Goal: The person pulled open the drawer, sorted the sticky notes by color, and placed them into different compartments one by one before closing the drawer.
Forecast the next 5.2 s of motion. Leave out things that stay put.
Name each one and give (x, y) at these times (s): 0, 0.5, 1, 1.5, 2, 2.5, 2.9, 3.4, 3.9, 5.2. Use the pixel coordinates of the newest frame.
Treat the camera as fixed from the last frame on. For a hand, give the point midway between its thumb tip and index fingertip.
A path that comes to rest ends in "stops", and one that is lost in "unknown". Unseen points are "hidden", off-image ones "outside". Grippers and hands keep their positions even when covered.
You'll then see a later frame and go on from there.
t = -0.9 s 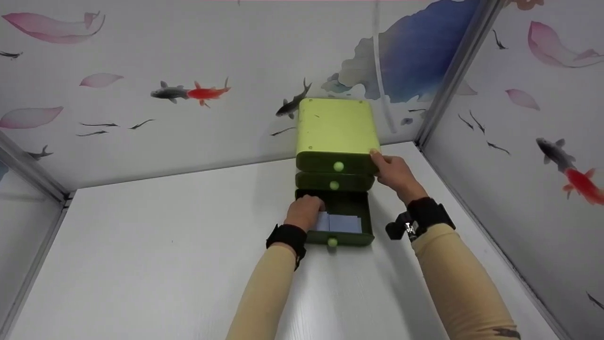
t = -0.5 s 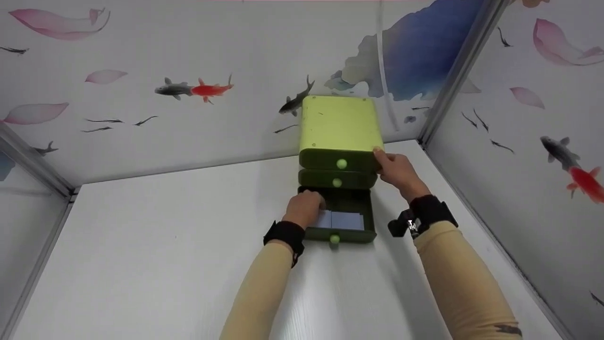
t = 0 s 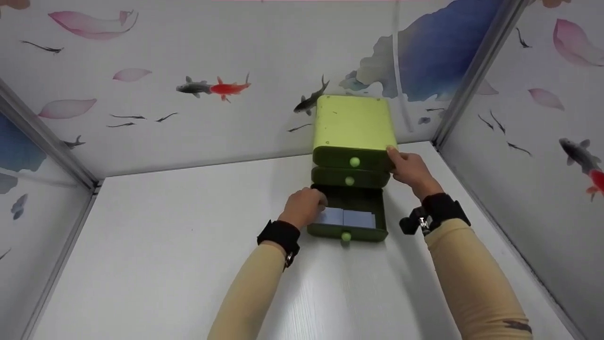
dark green drawer with round knob: (347, 217) (347, 217) (347, 217) (347, 217) (347, 217) (348, 215) (346, 210) (345, 201) (345, 194) hidden
left hand: (329, 207) (318, 219) (326, 246) (341, 244) (350, 243) (350, 239) (349, 233) (347, 222) (347, 210) unknown

